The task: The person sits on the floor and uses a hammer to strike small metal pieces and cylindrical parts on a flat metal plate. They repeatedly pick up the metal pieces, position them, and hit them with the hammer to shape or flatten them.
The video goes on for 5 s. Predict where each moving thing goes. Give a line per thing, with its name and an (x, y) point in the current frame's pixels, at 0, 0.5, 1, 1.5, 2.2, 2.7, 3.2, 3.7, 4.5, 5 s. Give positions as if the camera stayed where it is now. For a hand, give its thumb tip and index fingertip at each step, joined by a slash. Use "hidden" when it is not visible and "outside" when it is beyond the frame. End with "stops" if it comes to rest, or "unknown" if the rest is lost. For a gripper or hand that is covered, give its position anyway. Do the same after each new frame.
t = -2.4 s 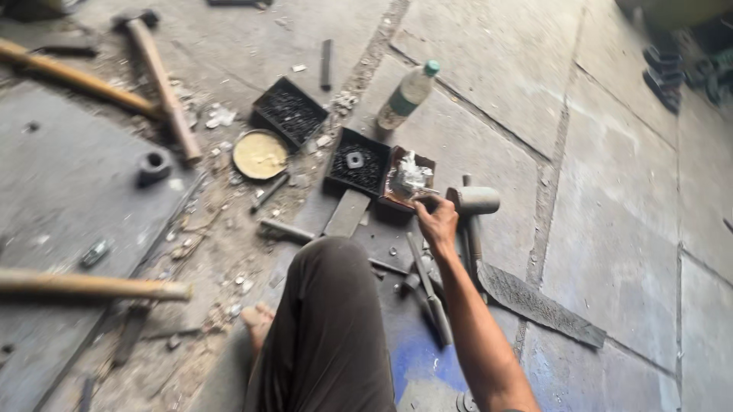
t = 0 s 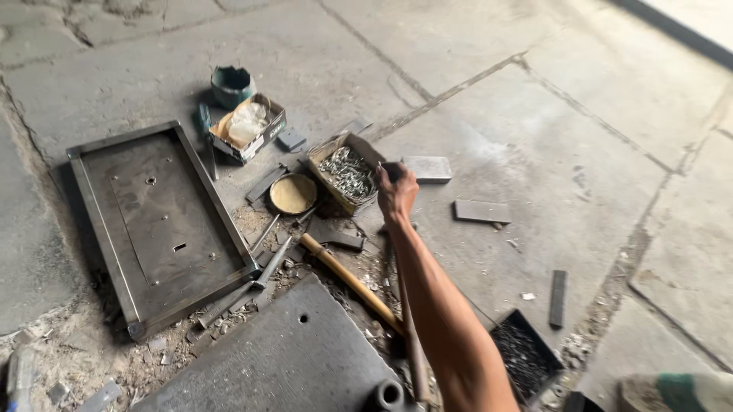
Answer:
left hand: (282, 395)/(273, 393) outside outside outside outside outside outside outside outside outside
right hand: (377, 170)/(382, 173) outside outside outside outside outside outside outside outside outside

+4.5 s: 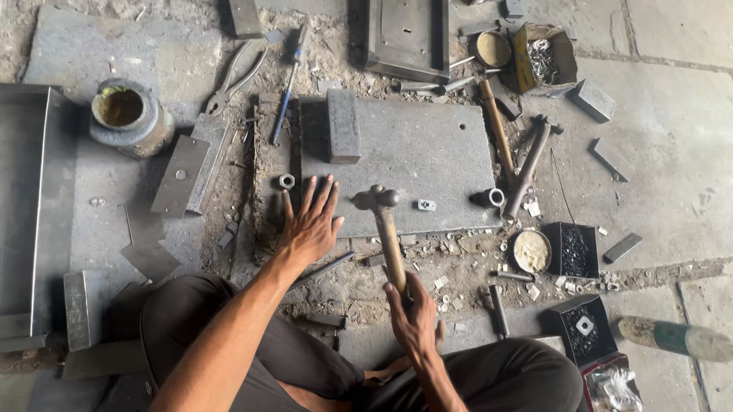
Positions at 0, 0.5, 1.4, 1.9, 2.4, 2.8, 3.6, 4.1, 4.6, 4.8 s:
ball-peen hammer with light wooden handle: (391, 246) (388, 221) (402, 234) (426, 220) (410, 227) (401, 230) (376, 230) (380, 230) (375, 231) (385, 231)
right hand: (390, 282)/(393, 278) (389, 256)/(392, 250) (401, 276)/(403, 266) (410, 264)/(417, 245) (401, 266)/(408, 247) (391, 270)/(401, 251) (382, 266)/(394, 246) (383, 266)/(396, 244) (384, 268)/(394, 247) (387, 262)/(395, 245)

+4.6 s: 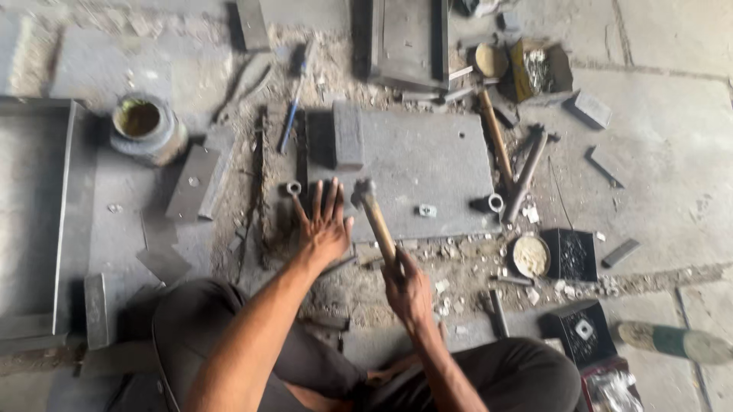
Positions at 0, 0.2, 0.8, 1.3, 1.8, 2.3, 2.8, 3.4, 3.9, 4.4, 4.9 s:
ball-peen hammer with light wooden handle: (379, 229) (389, 229) (406, 228) stops
flat tapered metal plate with a hole: hidden hidden (328, 210) (330, 232) (335, 262) (332, 267) (348, 276) (340, 275) (338, 289) (383, 300) (387, 329)
small shiny metal latch piece: (426, 211) (426, 211) (426, 211) (374, 232) (340, 281) (343, 290) (354, 293) (349, 285) (348, 296) (398, 306) (398, 353)
left hand: (350, 212)/(339, 179) (351, 216)/(339, 184) (332, 225)/(323, 198) (323, 220)/(326, 214) (330, 250)/(335, 238) (323, 262)/(330, 253) (346, 275)/(352, 272) (334, 269)/(334, 275) (334, 281)/(331, 281) (378, 293)/(379, 284) (385, 329)/(389, 335)
right hand: (387, 265)/(397, 246) (390, 259)/(398, 244) (409, 229)/(410, 223) (381, 244)/(383, 226) (347, 291)/(339, 268) (341, 303)/(346, 275) (370, 295)/(361, 282) (527, 297)/(520, 289) (570, 335)/(570, 323) (630, 349)/(628, 340) (412, 333)/(404, 331)

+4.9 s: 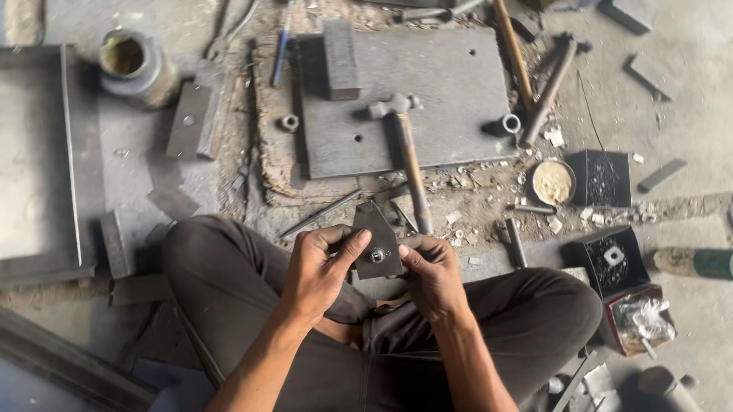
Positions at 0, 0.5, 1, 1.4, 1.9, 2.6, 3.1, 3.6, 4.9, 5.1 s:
ball-peen hammer with light wooden handle: (410, 160) (410, 160) (410, 160) (410, 160) (410, 160) (410, 160) (408, 147) (362, 148) (344, 166) (345, 157)
flat tapered metal plate with a hole: (374, 243) (351, 241) (348, 232) (347, 234) (355, 230) (319, 143) (317, 135) (329, 139) (325, 146) (325, 144)
small shiny metal latch piece: (379, 255) (348, 252) (347, 239) (345, 239) (353, 235) (445, 137) (439, 134) stops
left hand: (368, 235)/(374, 245) (345, 231)/(346, 245) (341, 223)/(338, 244) (342, 223)/(336, 245) (349, 221)/(346, 229) (303, 155)/(309, 145) (315, 150)/(303, 135) (316, 143)/(313, 140) (314, 147)/(310, 142) (315, 150)/(310, 145)
right hand: (402, 249)/(395, 248) (387, 245)/(376, 247) (376, 238)/(370, 239) (373, 239)/(370, 240) (378, 231)/(365, 232) (444, 152)/(445, 136) (410, 174)/(414, 171) (370, 179)/(385, 146) (354, 187)/(364, 154) (355, 179)/(363, 151)

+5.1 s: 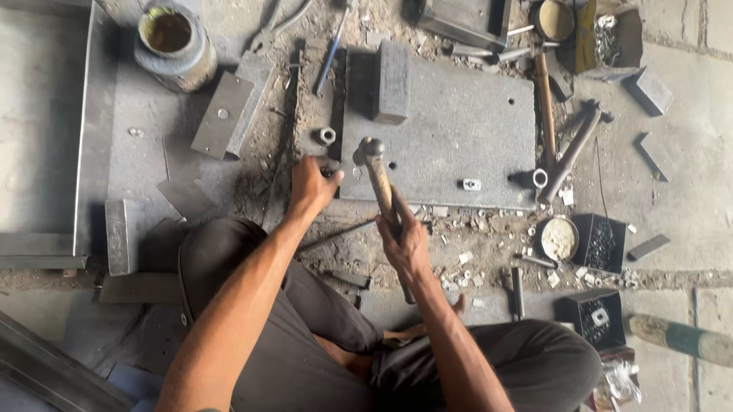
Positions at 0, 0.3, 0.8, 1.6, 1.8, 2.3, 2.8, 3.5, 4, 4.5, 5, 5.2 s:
ball-peen hammer with light wooden handle: (386, 204) (390, 205) (426, 227) stops
flat tapered metal plate with a hole: (352, 172) (353, 177) (329, 186) (366, 222) (362, 227) (359, 228) (363, 218) (367, 223) (368, 235) (364, 237) (339, 180) (336, 170)
small shiny metal latch piece: (471, 184) (471, 184) (471, 184) (380, 235) (367, 242) (364, 244) (365, 240) (373, 240) (370, 246) (366, 245) (342, 188) (339, 177)
left hand: (341, 175)/(336, 169) (346, 176)/(335, 168) (333, 167)/(330, 170) (358, 209)/(358, 201) (355, 214)/(363, 210) (353, 217)/(364, 214) (349, 215)/(355, 202) (342, 226)/(362, 217) (360, 237)/(356, 221) (360, 242)/(363, 239) (332, 188)/(331, 187) (330, 173)/(328, 171)
right hand: (382, 217)/(394, 189) (383, 216)/(396, 190) (468, 212)/(472, 202) (384, 243)/(382, 224) (369, 251)/(364, 230) (366, 253)/(361, 231) (366, 256)/(365, 235) (369, 247)/(375, 231) (388, 248)/(383, 246) (386, 242)/(378, 247) (401, 230)/(400, 221) (415, 239)/(429, 224)

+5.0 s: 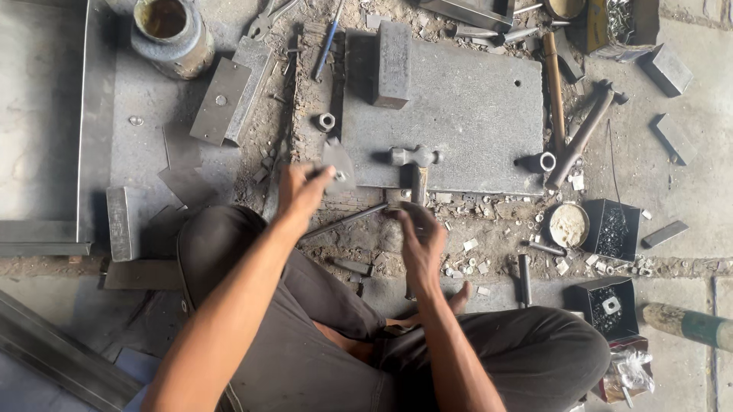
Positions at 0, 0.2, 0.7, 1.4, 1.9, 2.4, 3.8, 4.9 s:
small hammer with darker handle: (582, 135) (582, 135) (588, 143) (693, 127) (447, 183) (383, 182) (401, 200) (399, 191)
flat tapered metal plate with a hole: (338, 167) (335, 157) (333, 164) (334, 152) (346, 150) (342, 144) (344, 149) (344, 141)
small shiny metal latch piece: (340, 175) (338, 164) (335, 170) (344, 162) (349, 156) (344, 150) (347, 155) (346, 147)
left hand: (330, 175)/(330, 174) (329, 160)/(328, 158) (333, 164)/(329, 161) (345, 154)/(341, 152) (342, 151)/(337, 148) (336, 147)/(336, 143) (338, 150)/(337, 147) (338, 145)/(337, 141)
right hand: (401, 215)/(400, 207) (416, 225)/(431, 210) (536, 199)/(538, 196) (578, 204)/(579, 192) (439, 206)/(445, 192) (400, 217)/(406, 185) (406, 221)/(417, 191) (408, 221)/(421, 194)

